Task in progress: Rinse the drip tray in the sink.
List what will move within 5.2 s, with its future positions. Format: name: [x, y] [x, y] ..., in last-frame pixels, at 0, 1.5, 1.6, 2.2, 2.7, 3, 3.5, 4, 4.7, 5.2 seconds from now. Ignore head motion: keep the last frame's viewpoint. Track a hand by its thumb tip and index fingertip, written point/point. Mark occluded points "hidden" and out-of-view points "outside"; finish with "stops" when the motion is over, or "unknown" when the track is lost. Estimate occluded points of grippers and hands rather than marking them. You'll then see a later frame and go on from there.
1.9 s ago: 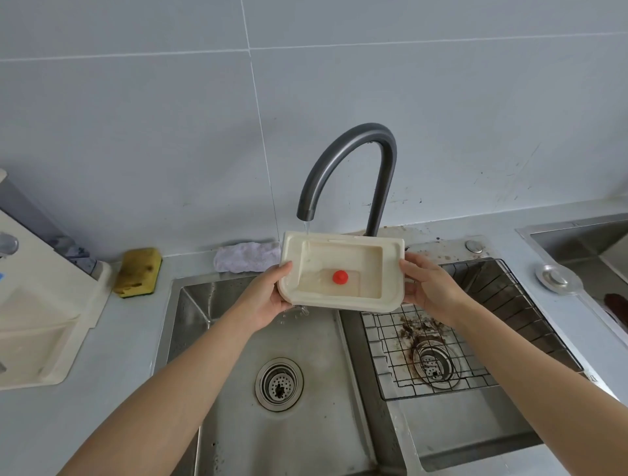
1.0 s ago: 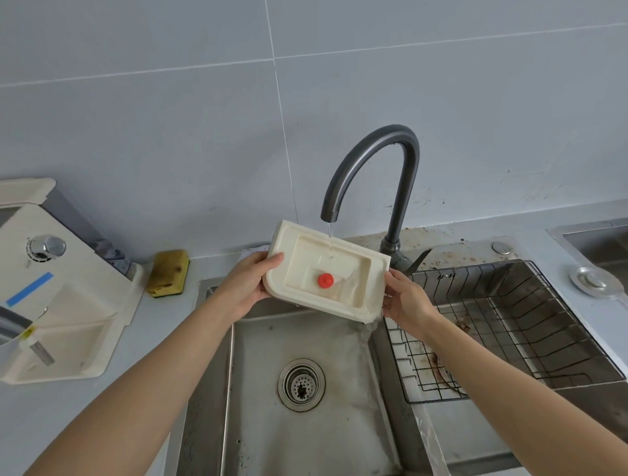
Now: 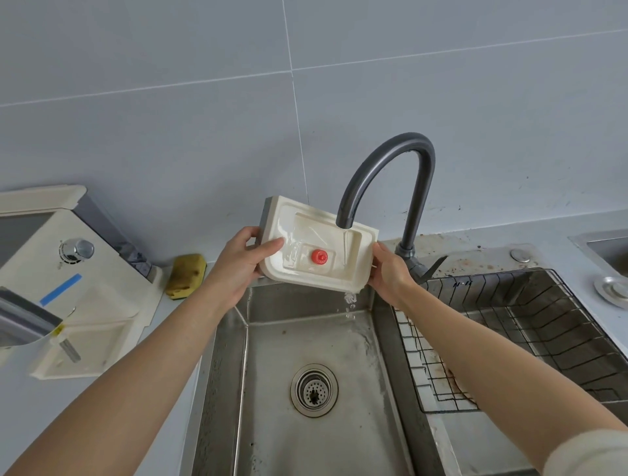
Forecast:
cream drip tray with red float: [319, 246] [372, 279] [375, 279] [373, 271] [373, 249] [371, 238] [367, 232] [351, 248] [318, 276] [327, 264]
left hand: [281, 238]/[274, 230] [326, 282]/[333, 286] [329, 282]/[336, 285] [327, 284]/[338, 284] [327, 263]/[336, 261] [325, 253]/[333, 249] [324, 249]/[335, 245] [308, 265]/[318, 263] [274, 290]/[281, 290] [281, 275]/[287, 273]
right hand: [371, 245]/[356, 240] [425, 248]/[415, 254] [428, 247]/[418, 252] [421, 233]/[415, 228] [423, 208]/[419, 198] [420, 197]/[414, 188] [420, 187]/[411, 176] [397, 204]/[389, 208] [362, 238]/[355, 238] [375, 226]/[367, 230]

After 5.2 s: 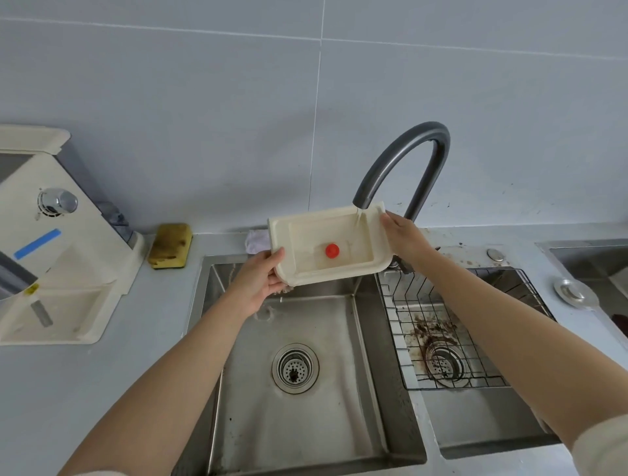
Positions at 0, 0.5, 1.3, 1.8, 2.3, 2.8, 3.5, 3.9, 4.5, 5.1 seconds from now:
cream drip tray with red float: [331, 244] [340, 236] [319, 228] [335, 224] [364, 221] [387, 238] [373, 263] [371, 271] [356, 271] [329, 279]
left hand: [285, 251]/[289, 250] [294, 232]/[293, 235] [274, 227]/[276, 238] [290, 224]/[290, 232] [317, 226]/[317, 231] [335, 243]/[345, 248] [324, 268]/[335, 268] [323, 274]/[333, 276] [308, 280]/[316, 280] [278, 292]/[284, 284]
right hand: [383, 211]/[371, 215] [390, 209]/[380, 223] [364, 198]/[357, 213] [384, 185]/[374, 200] [416, 189]/[406, 209] [448, 209]/[428, 204] [459, 237]/[435, 255] [453, 231]/[414, 261] [437, 223]/[427, 238] [380, 279]/[377, 258]

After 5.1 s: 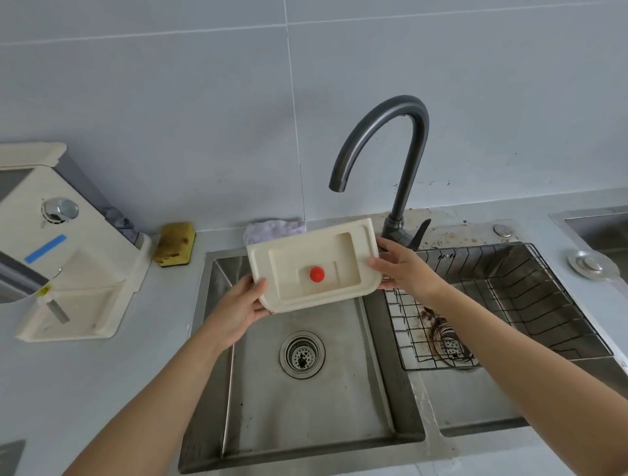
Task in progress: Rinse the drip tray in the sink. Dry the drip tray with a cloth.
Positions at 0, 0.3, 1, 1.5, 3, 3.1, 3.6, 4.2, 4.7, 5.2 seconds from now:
cream drip tray with red float: [315, 265] [307, 267] [305, 281] [299, 283] [303, 298] [303, 298] [303, 302] [264, 313] [233, 309] [233, 311]
left hand: [267, 281]/[274, 273] [263, 296]/[259, 267] [259, 309]/[251, 284] [253, 308]/[243, 281] [255, 320]/[246, 295] [255, 320]/[247, 296] [248, 307]/[254, 302] [194, 316]/[218, 307] [171, 316]/[190, 309] [177, 323]/[193, 315]
right hand: [365, 261]/[361, 240] [362, 269]/[358, 237] [362, 283]/[360, 252] [357, 286]/[356, 255] [358, 303]/[357, 274] [359, 303]/[357, 274] [355, 302]/[349, 289] [315, 301]/[311, 310] [284, 260]/[286, 244] [268, 249]/[258, 229]

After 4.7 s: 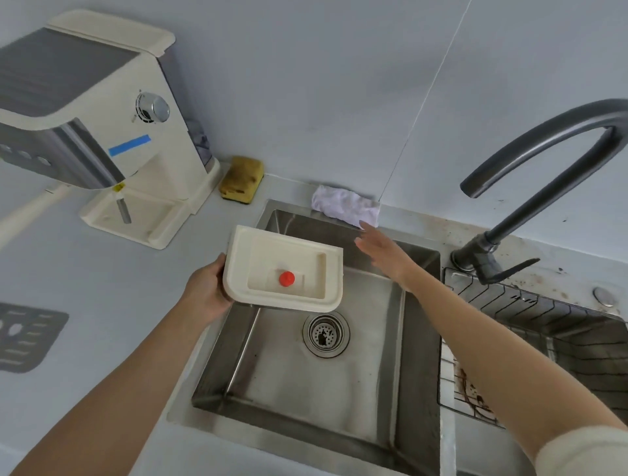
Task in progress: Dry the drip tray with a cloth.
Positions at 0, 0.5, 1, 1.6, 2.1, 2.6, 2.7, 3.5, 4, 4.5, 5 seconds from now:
cream drip tray with red float: [285, 270] [281, 270] [282, 271] [298, 262] [318, 256] [310, 251] [305, 249] [283, 266] [333, 285] [328, 281] [314, 273]
pale lavender cloth: [345, 205] [331, 202] [335, 202] [315, 225] [273, 245] [262, 267] [267, 275] [372, 290] [306, 239] [297, 236] [326, 243]
left hand: [224, 254]/[244, 255] [225, 261]/[243, 260] [227, 263]/[246, 261] [246, 252]/[266, 251] [259, 252]/[279, 250] [241, 259]/[253, 251] [242, 253]/[262, 251] [220, 261]/[240, 255] [272, 259]/[291, 262] [268, 251]/[285, 256] [249, 251]/[271, 255]
right hand: [354, 240]/[358, 223] [332, 219]/[328, 194] [340, 207]/[334, 198] [319, 208]/[317, 214] [261, 250]/[271, 209] [283, 289]/[262, 257] [290, 294]/[269, 264] [375, 285]/[358, 274] [305, 252]/[301, 219] [297, 234]/[293, 212] [323, 240]/[320, 225]

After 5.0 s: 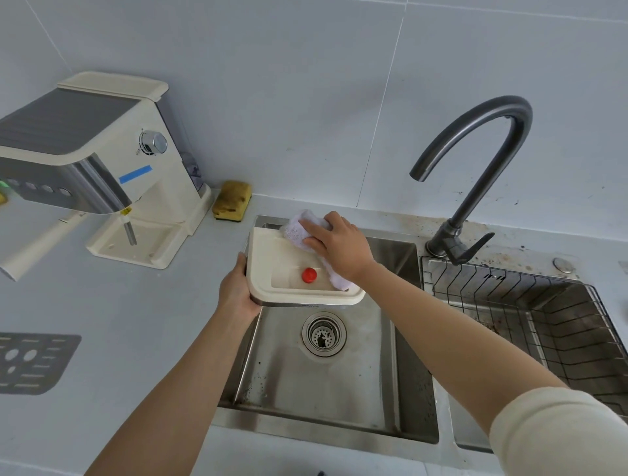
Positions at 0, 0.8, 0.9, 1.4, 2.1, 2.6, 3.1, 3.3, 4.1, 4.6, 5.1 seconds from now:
cream drip tray with red float: [304, 268] [297, 258] [293, 255] [309, 256] [308, 255] [307, 258] [303, 253] [300, 256] [293, 262] [325, 243] [314, 249]
pale lavender cloth: [311, 239] [358, 264] [362, 270] [336, 266] [319, 285] [328, 283] [336, 271] [345, 278] [326, 277] [304, 255] [353, 231]
left hand: [245, 254]/[265, 255] [238, 247]/[253, 248] [235, 245]/[250, 246] [254, 242]/[271, 245] [255, 235]/[273, 241] [255, 237]/[272, 243] [247, 235]/[266, 240] [243, 237]/[262, 243] [255, 264]/[266, 257] [287, 274]/[296, 261] [288, 275]/[286, 257]
right hand: [308, 236]/[305, 225] [352, 257]/[351, 246] [351, 248]/[351, 249] [328, 231]/[327, 248] [294, 253]/[303, 274] [305, 259]/[316, 275] [320, 239]/[318, 247] [329, 243]/[332, 257] [326, 246]/[323, 264] [294, 264]/[302, 249] [343, 237]/[355, 228]

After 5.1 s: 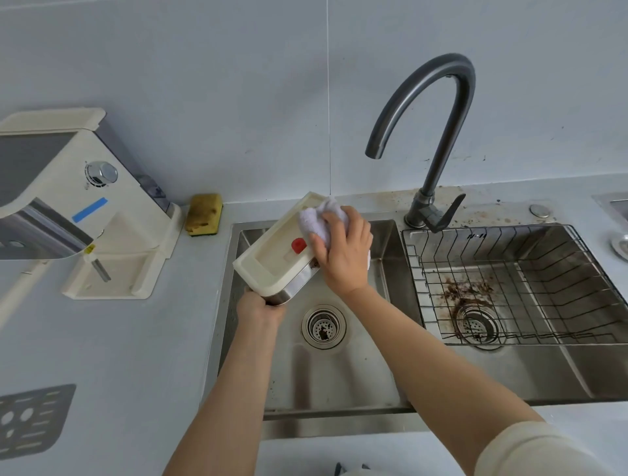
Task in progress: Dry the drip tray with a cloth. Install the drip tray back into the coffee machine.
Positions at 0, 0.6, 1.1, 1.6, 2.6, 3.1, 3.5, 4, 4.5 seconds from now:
cream drip tray with red float: [290, 247] [277, 255] [278, 263] [270, 259] [276, 264] [281, 278] [289, 305] [257, 377] [161, 407]
pale lavender cloth: [323, 222] [339, 240] [343, 240] [330, 230] [316, 207] stops
left hand: [269, 278]/[265, 261] [226, 267]/[235, 255] [230, 269]/[241, 262] [220, 255]/[234, 256] [221, 263]/[238, 262] [220, 277]/[238, 275] [229, 295]/[248, 292] [179, 382]/[201, 380] [90, 411]/[114, 413]
right hand: [313, 230]/[325, 218] [343, 208]/[327, 211] [341, 211]/[329, 226] [305, 210]/[308, 215] [292, 211]/[291, 186] [314, 308]/[331, 235] [327, 349]/[328, 271] [298, 424]/[291, 341] [184, 456]/[208, 355]

